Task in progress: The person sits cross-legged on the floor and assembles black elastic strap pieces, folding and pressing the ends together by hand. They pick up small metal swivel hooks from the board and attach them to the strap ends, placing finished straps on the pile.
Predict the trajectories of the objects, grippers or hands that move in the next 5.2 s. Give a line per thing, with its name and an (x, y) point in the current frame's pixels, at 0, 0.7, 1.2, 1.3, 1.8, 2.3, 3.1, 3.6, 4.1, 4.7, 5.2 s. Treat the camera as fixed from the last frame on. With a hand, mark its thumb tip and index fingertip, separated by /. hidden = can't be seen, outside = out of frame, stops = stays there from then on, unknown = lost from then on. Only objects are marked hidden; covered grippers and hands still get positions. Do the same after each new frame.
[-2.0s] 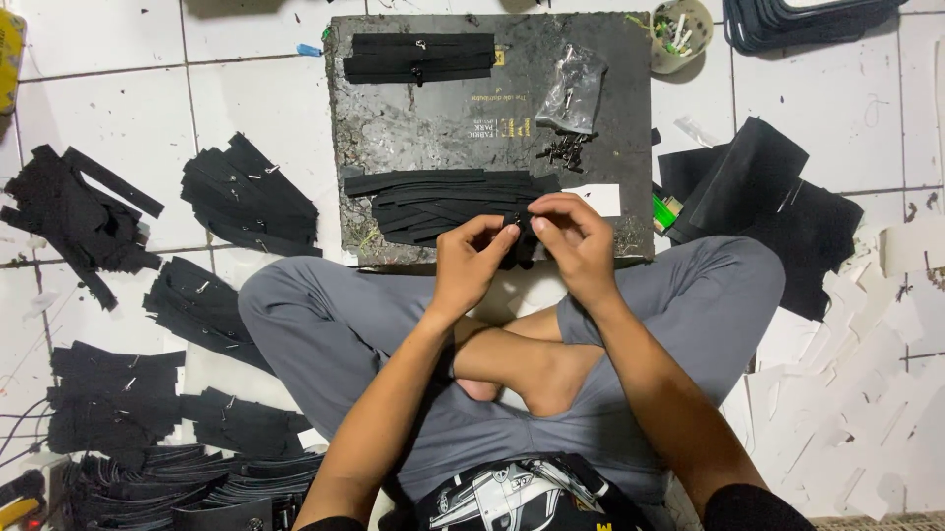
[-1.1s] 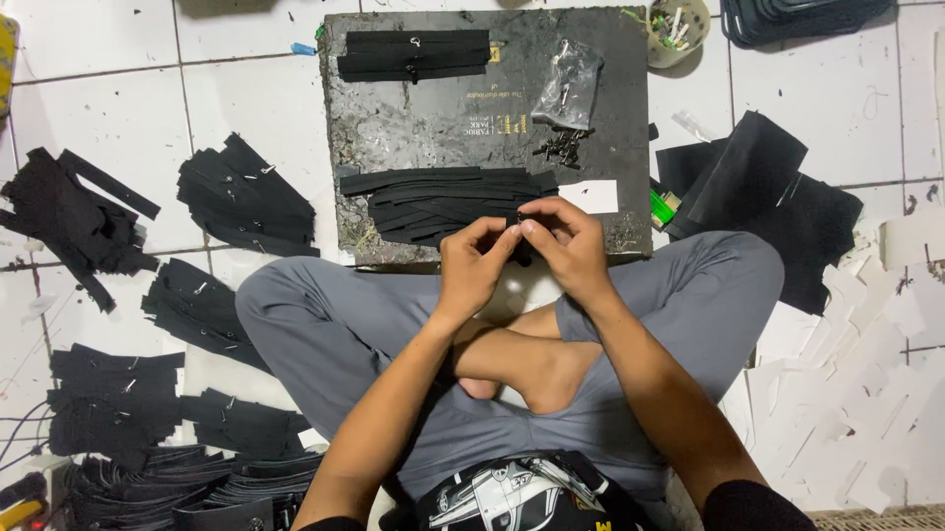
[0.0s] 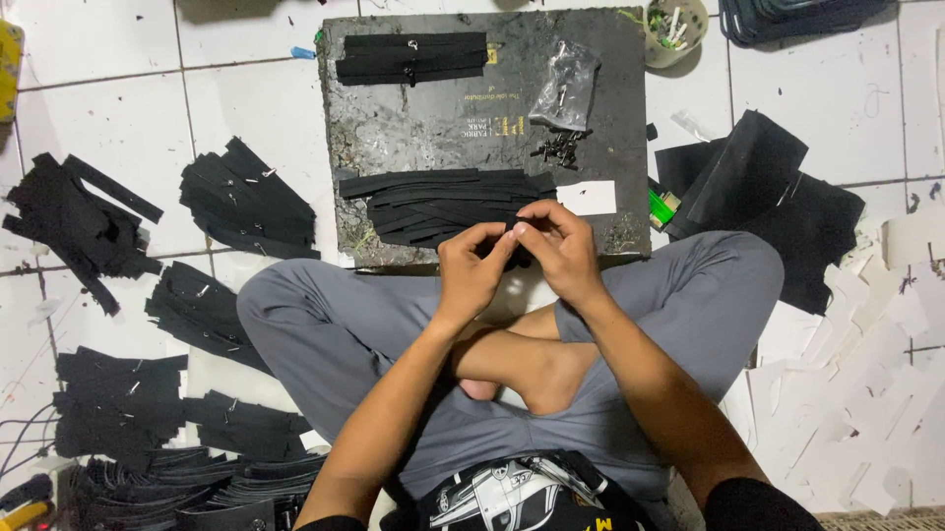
black strap: (520, 248) (521, 247) (507, 251) (507, 254) (507, 238) (503, 238) (493, 231) (504, 236) (496, 227) (483, 226) (439, 166)
small metal hook: hidden hidden hidden hidden (498, 225) (502, 231) (490, 237) (505, 233) (501, 231) (488, 229) (437, 163)
left hand: (513, 234)/(515, 233) (513, 236)/(515, 233) (508, 232)/(507, 221) (508, 235)/(509, 232) (483, 213)/(484, 205) (492, 219)/(492, 214) (477, 213)/(478, 214) (489, 215)/(489, 220) (479, 215)/(476, 236) (446, 209)/(452, 218) (372, 161)/(367, 162)
right hand: (522, 228)/(523, 221) (522, 226)/(523, 218) (515, 242)/(518, 235) (513, 248)/(517, 243) (515, 241)/(510, 231) (511, 232)/(509, 230) (508, 239)/(501, 235) (518, 232)/(507, 229) (509, 239)/(506, 234) (521, 242)/(511, 222) (514, 170)/(512, 149)

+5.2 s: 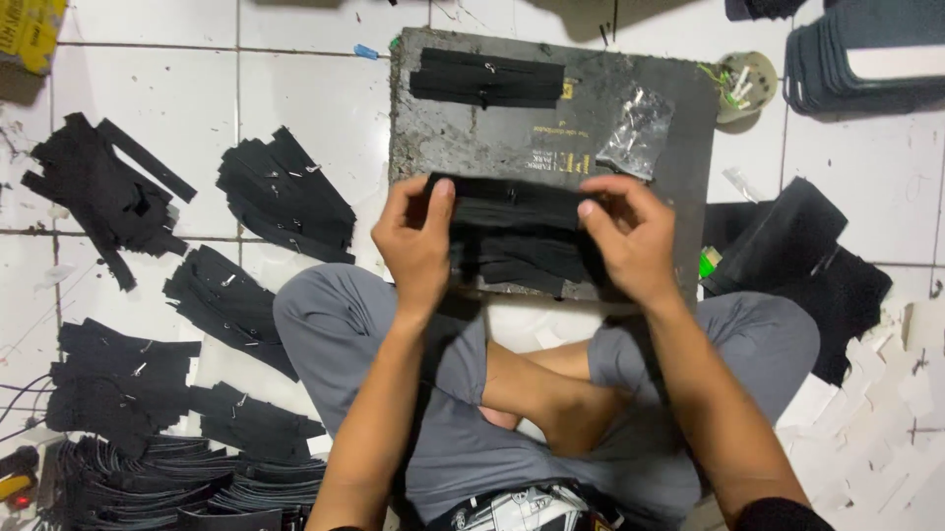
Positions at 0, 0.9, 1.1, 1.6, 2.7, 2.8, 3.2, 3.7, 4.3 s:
black strap: (512, 196) (489, 92) stops
small metal hook: (512, 193) (482, 101) (482, 101) (482, 101) hidden hidden hidden hidden hidden
black strap: hidden hidden hidden (537, 265) (608, 276) (607, 282) (603, 270) (531, 254) (557, 285)
left hand: (450, 182)/(444, 182) (457, 137)/(452, 110) (445, 160)/(444, 140) (524, 259)/(533, 243) (577, 278)/(587, 253) (588, 300)/(594, 283) (580, 306)/(581, 296) (506, 229)/(496, 225) (557, 278)/(559, 270)
right hand: (584, 210)/(586, 190) (526, 153)/(527, 121) (559, 213)/(558, 196) (560, 254)/(564, 240) (614, 287)/(645, 226) (618, 291)/(647, 229) (605, 282)/(621, 228) (563, 305)/(564, 245) (568, 271)/(568, 261)

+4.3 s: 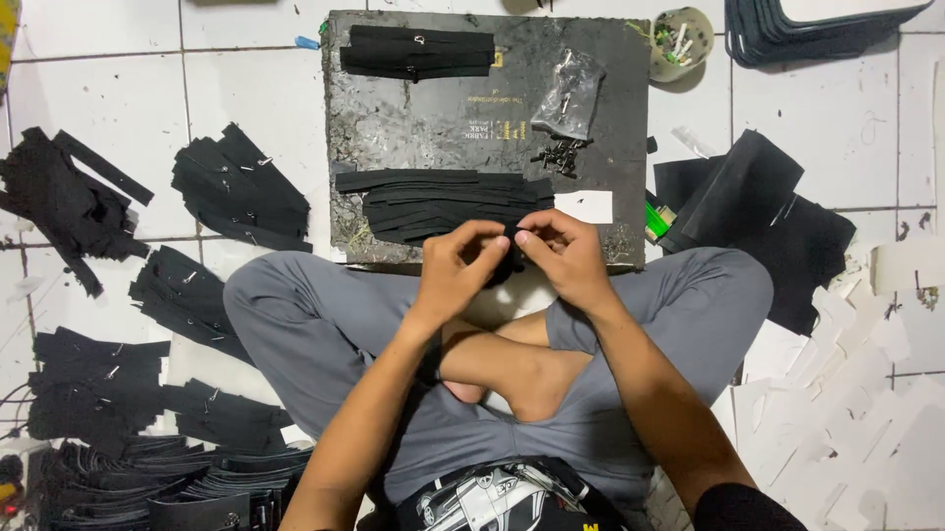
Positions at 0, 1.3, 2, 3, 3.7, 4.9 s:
black strap: (508, 254) (533, 226) (527, 229) (506, 235) (513, 241) (517, 251)
small metal hook: hidden hidden (590, 163) (528, 213) (524, 220) (517, 232)
left hand: (504, 246)/(505, 237) (524, 211)/(528, 211) (518, 216)/(518, 214) (500, 221)/(500, 217) (506, 228)/(504, 228) (510, 238)/(505, 235)
right hand: (519, 239)/(519, 229) (597, 174)/(600, 158) (605, 168)/(598, 163) (541, 220)/(537, 205) (528, 229)/(529, 214) (522, 234)/(523, 222)

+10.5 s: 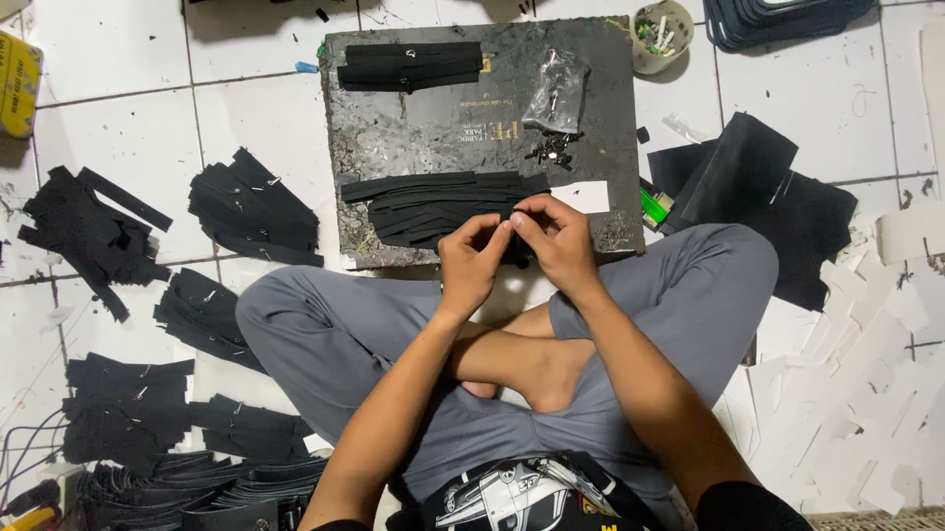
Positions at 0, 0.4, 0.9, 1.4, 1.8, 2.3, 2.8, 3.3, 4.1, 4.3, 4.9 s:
black strap: (515, 245) (516, 245) (513, 240) (514, 244) (513, 241) (501, 242) (494, 230) (482, 222) (469, 207) (466, 195) (400, 64)
small metal hook: hidden hidden (511, 208) (512, 210) (508, 210) (499, 217) (489, 224) (481, 222) (469, 208) (464, 197) (398, 69)
left hand: (506, 227)/(508, 224) (510, 227)/(512, 224) (503, 222)/(501, 217) (509, 226)/(507, 222) (505, 226)/(504, 222) (495, 220)/(495, 220) (472, 208)/(471, 202) (453, 200)/(453, 201) (403, 189)/(408, 193) (396, 188)/(396, 190) (343, 108)/(335, 89)
right hand: (513, 219)/(514, 215) (517, 219)/(516, 216) (517, 219)/(518, 212) (514, 217)/(516, 212) (511, 220)/(514, 215) (503, 234)/(508, 232) (508, 235)/(503, 223) (504, 235)/(498, 223) (528, 220)/(524, 199) (534, 206)/(532, 185) (477, 90)/(466, 69)

